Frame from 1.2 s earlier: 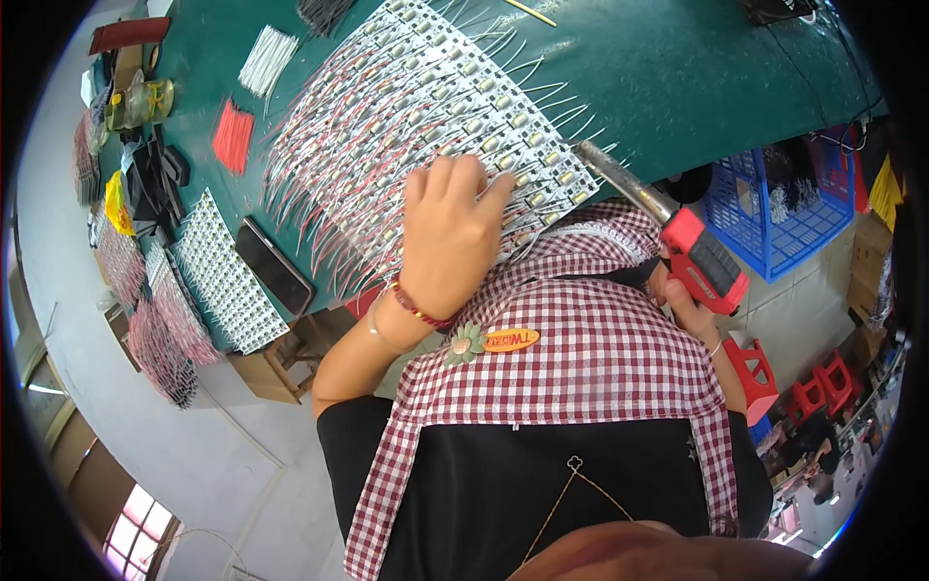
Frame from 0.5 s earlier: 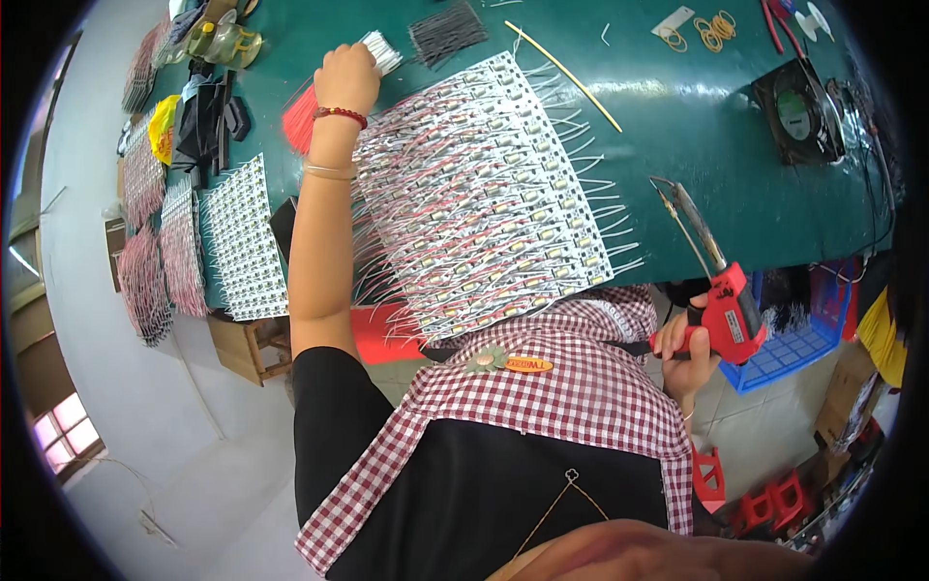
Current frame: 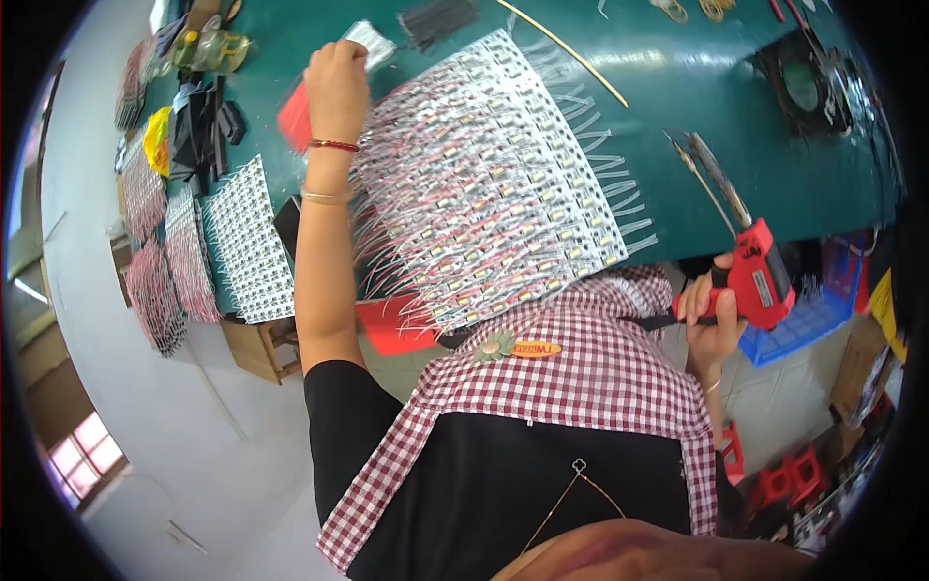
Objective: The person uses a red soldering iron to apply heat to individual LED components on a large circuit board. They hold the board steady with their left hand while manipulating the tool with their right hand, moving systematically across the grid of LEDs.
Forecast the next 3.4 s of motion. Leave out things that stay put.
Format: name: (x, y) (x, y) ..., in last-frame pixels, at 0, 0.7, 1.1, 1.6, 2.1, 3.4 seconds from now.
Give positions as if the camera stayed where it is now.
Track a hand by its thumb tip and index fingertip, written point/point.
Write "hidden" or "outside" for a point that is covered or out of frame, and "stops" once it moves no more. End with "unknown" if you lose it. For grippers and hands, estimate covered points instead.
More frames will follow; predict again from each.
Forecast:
red soldering iron: (749, 256) (725, 278) (683, 310) (661, 314) (660, 316) (668, 318)
short white wire: hidden (421, 60) (569, 242) (573, 236) stops
left hand: (357, 59)/(356, 55) (400, 77)/(414, 67) (545, 251)/(567, 237) (544, 245)/(570, 236) (551, 247)/(572, 234) (552, 241)/(570, 232)
right hand: (730, 290)/(720, 252) (702, 314)/(695, 275) (662, 348)/(659, 318) (640, 349)/(644, 334) (637, 352)/(645, 340) (639, 355)/(644, 343)

